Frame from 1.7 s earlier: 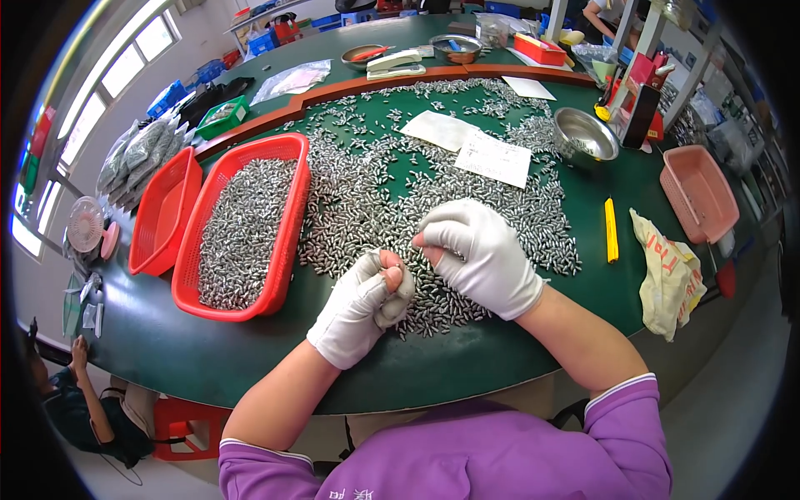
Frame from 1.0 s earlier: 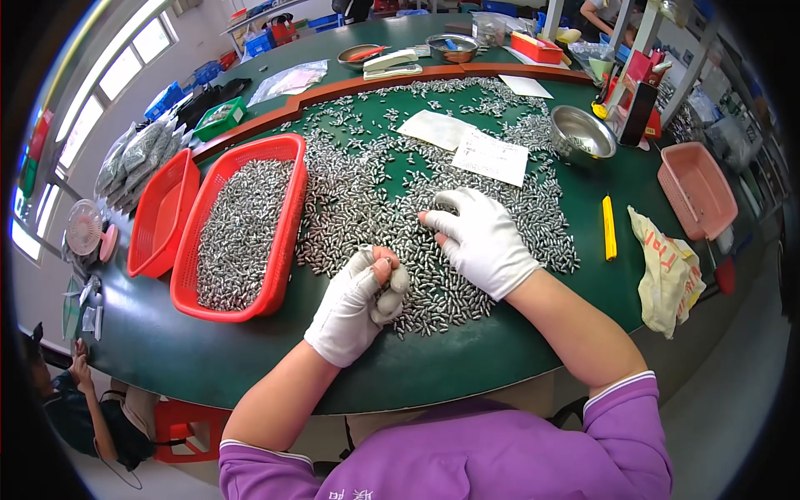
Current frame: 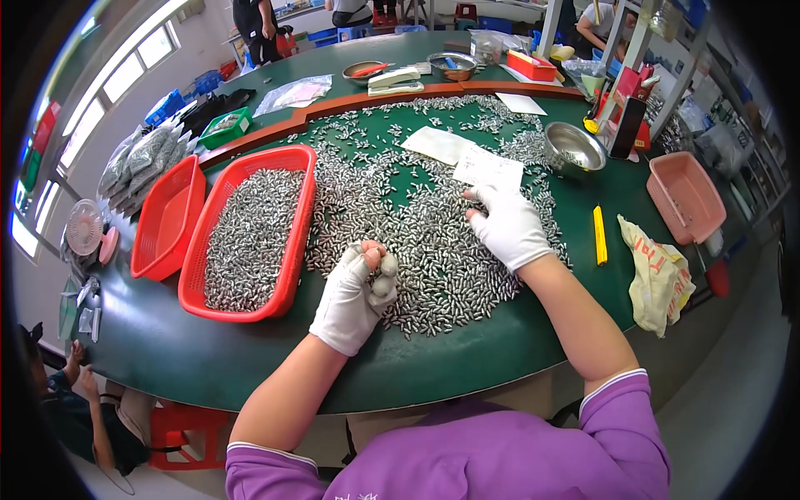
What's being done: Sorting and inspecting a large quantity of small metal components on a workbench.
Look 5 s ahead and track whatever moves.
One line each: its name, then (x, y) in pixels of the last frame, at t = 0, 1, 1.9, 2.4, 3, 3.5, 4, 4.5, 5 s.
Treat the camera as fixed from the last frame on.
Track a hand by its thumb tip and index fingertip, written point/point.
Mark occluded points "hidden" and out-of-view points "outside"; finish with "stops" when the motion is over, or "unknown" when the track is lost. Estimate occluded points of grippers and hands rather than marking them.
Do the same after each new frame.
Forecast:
plain white paper card: (436, 144) (436, 144) (424, 137) (411, 107) (403, 117) stops
white paper card with printing: (489, 170) (489, 170) (489, 170) (489, 170) (475, 145) (513, 113) (469, 139) (441, 167) (473, 132)
right hand: (470, 212)/(471, 195) (430, 233)/(444, 224) (437, 155)/(449, 127) (420, 97)/(440, 90) (478, 140)/(473, 130) (514, 103)/(507, 103) (469, 144)/(456, 137) (437, 165)/(425, 158) (487, 123)/(473, 115)

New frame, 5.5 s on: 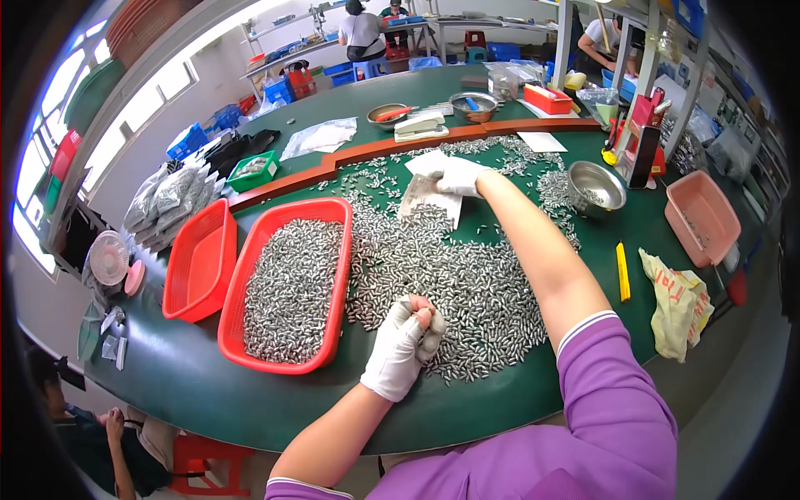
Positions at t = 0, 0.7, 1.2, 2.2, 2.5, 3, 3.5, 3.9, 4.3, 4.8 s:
white paper card with printing: (430, 201) (450, 229) (470, 181) (399, 231) (414, 231) (515, 143) (534, 143) (541, 158) (537, 170) (521, 194)
left hand: (426, 306)/(426, 308) (428, 307)/(426, 308) (437, 311)/(436, 313) (446, 314)/(441, 316) (447, 317)/(442, 316) (444, 317)/(439, 316) (443, 321)/(437, 323) (439, 323)/(432, 326) (438, 324)/(435, 325) (440, 317)/(435, 317)
right hand: (438, 189)/(425, 184) (445, 214)/(434, 211) (484, 164)/(469, 156) (399, 223)/(395, 223) (409, 210)/(395, 216) (530, 123)/(510, 119) (536, 123)/(535, 123) (544, 134)/(544, 136) (526, 146)/(528, 133) (530, 185)/(510, 182)

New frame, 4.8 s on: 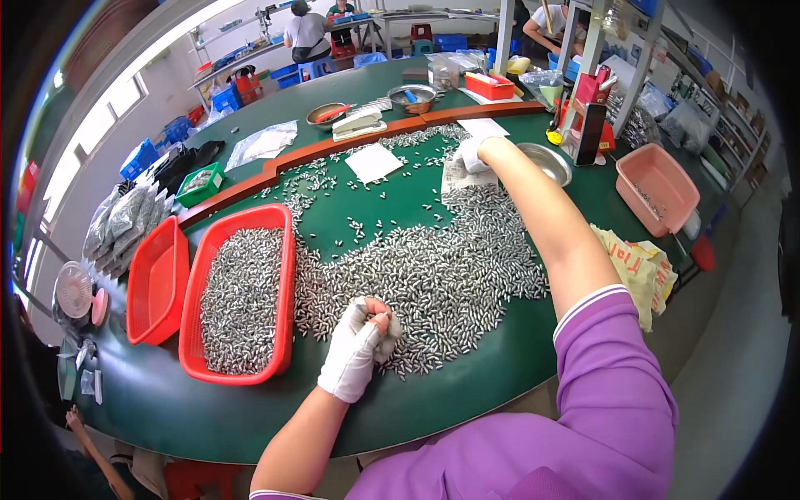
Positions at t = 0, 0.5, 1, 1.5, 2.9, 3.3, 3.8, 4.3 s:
white paper card with printing: (466, 181) (461, 204) (452, 167) (476, 136) (375, 231) (426, 185) (409, 213) (442, 238)
handful of small metal components: (378, 317) (382, 312) (379, 315) (381, 322) (391, 315) (389, 313) (365, 301) (363, 303)
left hand: (387, 313)/(384, 314) (389, 307)/(386, 308) (385, 313)/(383, 312) (388, 319)/(387, 319) (401, 312)/(396, 313) (398, 311)/(394, 312) (369, 298)/(369, 296) (363, 297)/(363, 295)
right hand: (475, 172)/(456, 171) (465, 185)/(447, 190) (461, 139)/(447, 139) (471, 127)/(480, 124) (383, 212)/(363, 216) (438, 161)/(413, 161) (416, 200)/(389, 199) (449, 212)/(424, 214)

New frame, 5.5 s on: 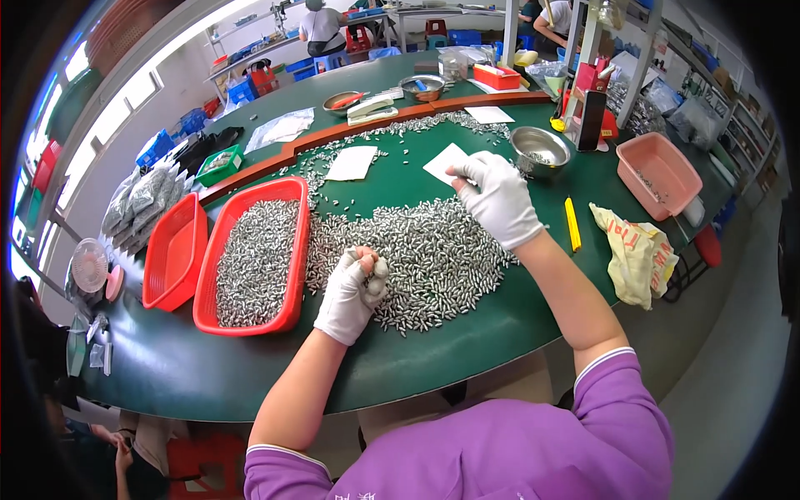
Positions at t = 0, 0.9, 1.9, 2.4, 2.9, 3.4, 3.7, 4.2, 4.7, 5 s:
handful of small metal components: (369, 264) (399, 284) (401, 281) (397, 279) (395, 279) (395, 277) (391, 275) (392, 266) (364, 255) (345, 279)
left hand: (369, 256)/(369, 255) (402, 284)/(402, 285) (402, 280)/(405, 286) (401, 281)/(401, 284) (398, 277)/(405, 282) (396, 275)/(400, 279) (394, 273)/(400, 276) (396, 260)/(404, 269) (362, 244)/(371, 251) (352, 276)/(357, 280)
right hand: (457, 181)/(454, 171) (415, 288)/(410, 273) (417, 284)/(412, 271) (416, 281)/(407, 261) (419, 280)/(410, 269) (428, 258)/(422, 246) (435, 248)/(430, 230) (434, 242)/(424, 228) (530, 176)/(525, 152) (606, 209)/(608, 194)

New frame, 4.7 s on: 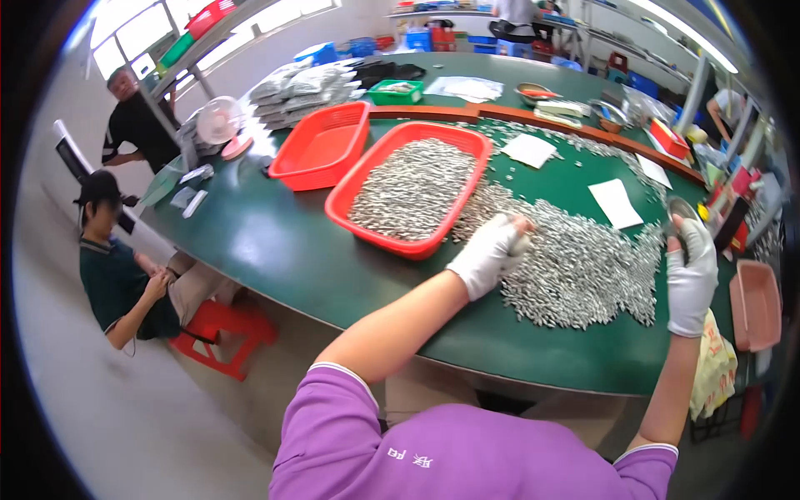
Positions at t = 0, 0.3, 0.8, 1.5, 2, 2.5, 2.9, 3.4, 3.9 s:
yellow utility knife: (681, 302) (681, 302) (693, 298) (531, 367) (500, 354) (497, 347) (633, 293) (670, 276) (673, 284)
handful of small metal components: (520, 230) (500, 240) (493, 285) (483, 340) (484, 341) (484, 340) (468, 295) (543, 241) (540, 260)
left hand: (525, 219)/(526, 229) (508, 241)/(507, 247) (456, 310)/(455, 307) (476, 344)/(474, 340) (479, 344)/(471, 343) (478, 343)/(473, 340) (484, 308)/(477, 308) (546, 233)/(541, 246) (546, 255)/(543, 271)
right hand: (674, 238)/(680, 216) (711, 304)/(717, 293) (690, 314)/(701, 299) (540, 407)/(542, 360) (514, 398)/(512, 351) (513, 396)/(508, 348) (627, 331)/(644, 280) (667, 283)/(676, 263) (551, 273)/(556, 261)

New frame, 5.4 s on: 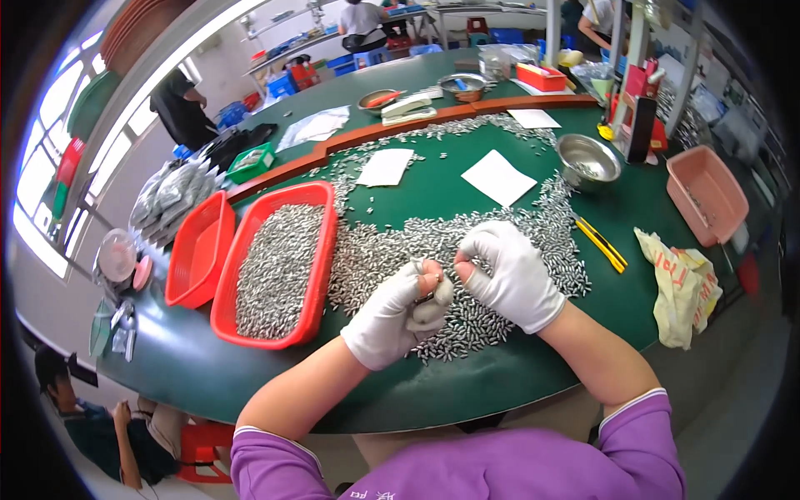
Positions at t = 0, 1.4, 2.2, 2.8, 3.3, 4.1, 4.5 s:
handful of small metal components: (430, 275) (442, 289) (438, 288) (439, 291) (442, 297) (438, 292) (438, 290)
left hand: (433, 272)/(435, 279) (446, 290)/(452, 299) (439, 285)/(453, 299) (442, 290)/(447, 297) (444, 297)/(443, 301) (440, 289)/(453, 300) (437, 285)/(446, 296)
right hand: (462, 267)/(469, 259) (453, 296)/(451, 281) stops

